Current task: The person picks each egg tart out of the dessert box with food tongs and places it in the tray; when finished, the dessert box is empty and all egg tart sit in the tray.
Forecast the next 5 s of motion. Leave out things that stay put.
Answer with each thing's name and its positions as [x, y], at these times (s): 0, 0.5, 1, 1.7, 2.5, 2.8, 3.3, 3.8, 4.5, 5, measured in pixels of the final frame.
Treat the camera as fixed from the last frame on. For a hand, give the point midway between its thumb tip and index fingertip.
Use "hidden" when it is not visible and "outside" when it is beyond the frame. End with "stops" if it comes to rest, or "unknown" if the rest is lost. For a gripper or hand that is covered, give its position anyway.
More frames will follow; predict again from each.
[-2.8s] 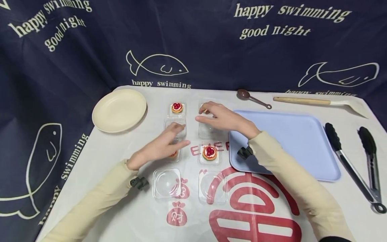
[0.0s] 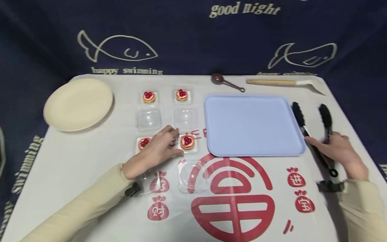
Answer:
black and steel food tongs: [318, 138] [325, 132] [300, 104] [229, 133] [220, 134] [218, 134] [222, 135] [238, 121] [250, 112] [249, 113]
egg tart with red berries: [187, 142] [187, 142] [187, 142] [187, 142] [187, 142] [187, 142] [188, 143] [206, 119] [223, 109] [222, 110]
right hand: [325, 145] [331, 139] [309, 109] [242, 134] [228, 134] [224, 134] [226, 135] [251, 123] [262, 114] [259, 114]

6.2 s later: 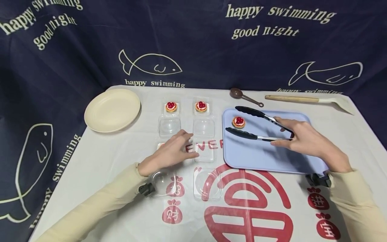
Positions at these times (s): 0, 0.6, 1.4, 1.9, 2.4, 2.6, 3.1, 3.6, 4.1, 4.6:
black and steel food tongs: [264, 127] [261, 128] [238, 133] [209, 138] [198, 139] [197, 139] [193, 138] [189, 137] [191, 137] [205, 132]
egg tart with red berries: [165, 149] [165, 149] [165, 149] [165, 149] [165, 149] [165, 149] [165, 149] [165, 149] [166, 149] [176, 140]
left hand: [200, 147] [163, 137] [160, 148] stops
right hand: [278, 131] [275, 131] [251, 134] [217, 139] [203, 139] [201, 140] [199, 143] [196, 143] [197, 142] [212, 134]

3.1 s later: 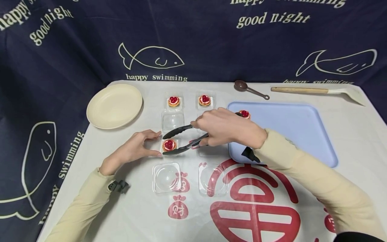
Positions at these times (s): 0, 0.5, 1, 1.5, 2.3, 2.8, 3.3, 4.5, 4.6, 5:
black and steel food tongs: [197, 134] [193, 134] [195, 134] [210, 129] [281, 118] [299, 121] [293, 123] [294, 123] [292, 122] [284, 122]
egg tart with red berries: [170, 145] [170, 145] [169, 146] [179, 137] [250, 114] [270, 115] [266, 117] stops
left hand: [164, 144] [164, 144] [164, 144] [164, 144] [164, 144] [164, 144] [164, 144] [165, 130] [169, 123] [193, 99]
right hand: [204, 139] [200, 139] [202, 138] [216, 131] [297, 122] [315, 125] [308, 127] [309, 127] [307, 126] [300, 126]

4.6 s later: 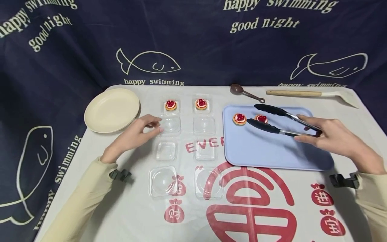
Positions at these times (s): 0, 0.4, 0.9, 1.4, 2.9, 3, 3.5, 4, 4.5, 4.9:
black and steel food tongs: [287, 124] [279, 124] [270, 123] [255, 113] [228, 98] [228, 98] [229, 100] [240, 100] [265, 123] [271, 137]
egg tart with red berries: [201, 105] [201, 105] [201, 105] [201, 105] [200, 104] [201, 104] [201, 103] [213, 99] [235, 120] [241, 135]
left hand: [165, 125] [189, 102] [198, 100] [198, 107] [199, 108] [199, 105] [200, 105] [197, 108] [199, 104] [198, 107]
right hand: [302, 127] [294, 127] [283, 125] [267, 115] [231, 97] [230, 98] [232, 99] [250, 101] [279, 126] [286, 140]

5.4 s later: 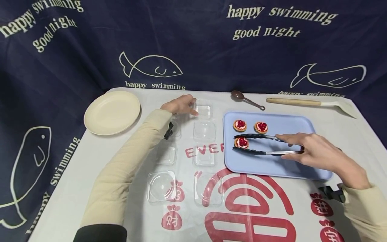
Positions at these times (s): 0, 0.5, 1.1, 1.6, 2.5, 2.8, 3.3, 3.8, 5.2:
black and steel food tongs: [270, 145] [272, 141] [270, 140] [266, 138] [252, 132] [232, 116] [203, 103] [197, 102] [193, 100]
left hand: [198, 112] [201, 106] [200, 100] [177, 99] [169, 107] stops
right hand: [284, 148] [286, 145] [283, 143] [278, 142] [263, 134] [242, 118] [212, 103] [203, 102] [197, 100]

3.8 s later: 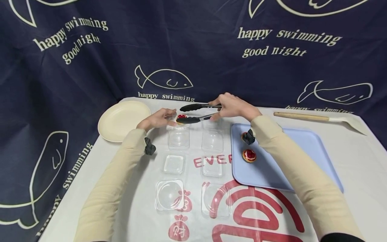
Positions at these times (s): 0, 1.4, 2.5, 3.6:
black and steel food tongs: [207, 112] [203, 110] [251, 123] [301, 161]
egg tart with red berries: [182, 119] [182, 117] [225, 122] [271, 155]
right hand: [212, 113] [206, 111] [264, 125] [317, 165]

